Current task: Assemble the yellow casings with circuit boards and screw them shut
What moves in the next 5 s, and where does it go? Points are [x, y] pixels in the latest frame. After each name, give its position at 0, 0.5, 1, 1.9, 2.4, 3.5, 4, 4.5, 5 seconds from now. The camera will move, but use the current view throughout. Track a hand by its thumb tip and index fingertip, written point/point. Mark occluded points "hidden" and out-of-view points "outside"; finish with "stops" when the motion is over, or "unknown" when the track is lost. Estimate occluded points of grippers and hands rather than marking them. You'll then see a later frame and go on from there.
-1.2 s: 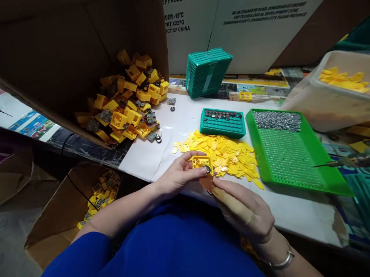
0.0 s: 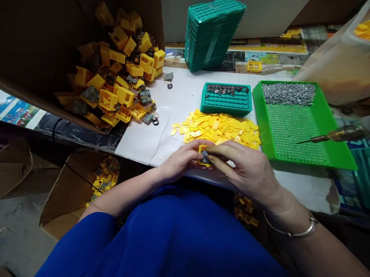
yellow plastic casing: [204, 155] [212, 158] [232, 161] [247, 167] [246, 165] [245, 167] [246, 167] [209, 156] [204, 159]
small circuit board with wired buzzer: [205, 157] [213, 159] [233, 161] [248, 167] [246, 165] [246, 167] [246, 167] hidden hidden
left hand: [205, 158]/[215, 148] [210, 157]/[217, 150] [233, 162]/[238, 155] [249, 166]/[252, 160] [245, 166]/[252, 158] [243, 166]/[252, 158] [244, 166]/[251, 158] [216, 154]/[210, 151] [205, 154]/[209, 149]

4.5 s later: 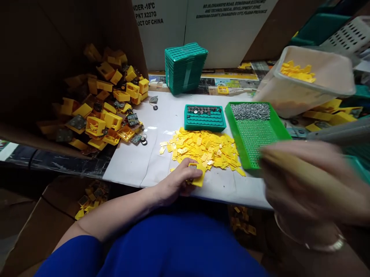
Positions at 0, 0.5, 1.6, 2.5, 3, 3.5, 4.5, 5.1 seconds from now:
yellow plastic casing: [197, 175] [193, 178] [186, 173] [182, 167] [185, 167] [179, 168] [166, 172] [182, 171]
left hand: [202, 173]/[197, 169] [193, 174]/[197, 167] [197, 183]/[192, 163] [188, 179]/[182, 159] [193, 177]/[186, 159] [187, 176]/[182, 161] [169, 168]/[168, 163] [185, 166]/[184, 161]
right hand: [248, 149]/[249, 145] [204, 113]/[204, 115] [189, 173]/[194, 176] [191, 132]/[192, 135] [190, 167]/[191, 170] [184, 167]/[185, 171] [160, 146]/[158, 148] [207, 166]/[198, 161]

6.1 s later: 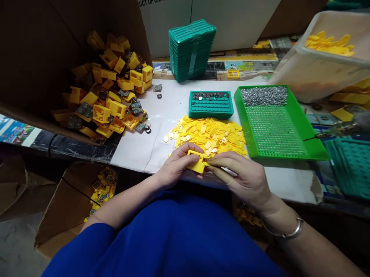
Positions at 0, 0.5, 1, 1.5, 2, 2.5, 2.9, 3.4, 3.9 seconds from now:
yellow plastic casing: [197, 162] [199, 161] [205, 162] [210, 162] [229, 168] [234, 166] [233, 166] [233, 163] [230, 163]
gray electric screwdriver: [356, 129] [356, 129] [356, 129] [356, 129] outside outside outside outside outside
flat yellow battery cover: [206, 164] [210, 157] [207, 161] [213, 160] hidden hidden hidden hidden hidden
left hand: [202, 156]/[201, 154] [206, 160]/[204, 154] [210, 166]/[213, 157] [211, 173]/[220, 162] [249, 165]/[233, 162] [253, 161]/[237, 163] [252, 160]/[236, 162] [243, 158]/[237, 157] [236, 159]/[235, 157]

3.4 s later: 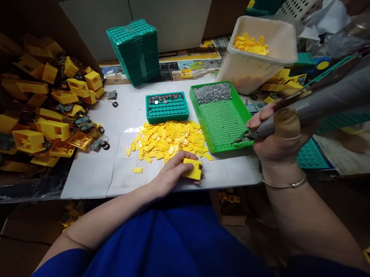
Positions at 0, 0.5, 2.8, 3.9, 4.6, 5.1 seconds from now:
gray electric screwdriver: [318, 104] [277, 145] hidden [248, 113] stops
yellow plastic casing: hidden hidden [37, 111] [106, 171] [154, 174] [154, 180]
small circuit board with wired buzzer: hidden hidden [79, 158] [116, 158] [168, 168] [168, 168]
left hand: [199, 164]/[196, 161] [195, 164]/[195, 161] [24, 113]/[46, 107] [103, 179]/[101, 165] [141, 181]/[151, 175] [160, 190]/[153, 184]

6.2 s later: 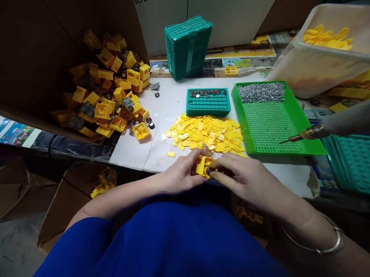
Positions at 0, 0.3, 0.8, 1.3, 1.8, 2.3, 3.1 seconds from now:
yellow plastic casing: [204, 166] [198, 158] [196, 167] [195, 156] [197, 152] [195, 152] [196, 155]
small circuit board with wired buzzer: [207, 150] [208, 151] [209, 153] [216, 152] [202, 172] [195, 175] [197, 163]
left hand: [210, 182]/[209, 161] [212, 168]/[202, 153] [202, 174]/[202, 158] [207, 153]/[199, 148] [204, 155]/[201, 144] [207, 163]/[199, 146] [200, 161]/[203, 150]
right hand: [212, 169]/[213, 173] [214, 165]/[205, 167] [216, 158]/[207, 149] [218, 159]/[215, 142] [211, 176]/[205, 174] [209, 182]/[196, 181] [207, 166]/[196, 157]

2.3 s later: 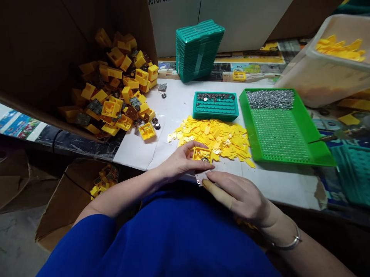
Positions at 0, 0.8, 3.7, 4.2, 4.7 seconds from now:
gray electric screwdriver: [356, 133] [356, 133] outside outside outside
yellow plastic casing: [202, 155] [203, 158] [242, 164] stops
small circuit board with wired buzzer: [201, 178] [204, 167] [242, 164] [241, 166] [241, 168]
left hand: [215, 167]/[205, 150] [207, 165]/[210, 154] [240, 166]/[248, 159] stops
right hand: [215, 186]/[202, 185] [214, 170]/[204, 161] outside/[367, 134] outside/[327, 153] [350, 149]/[304, 153]

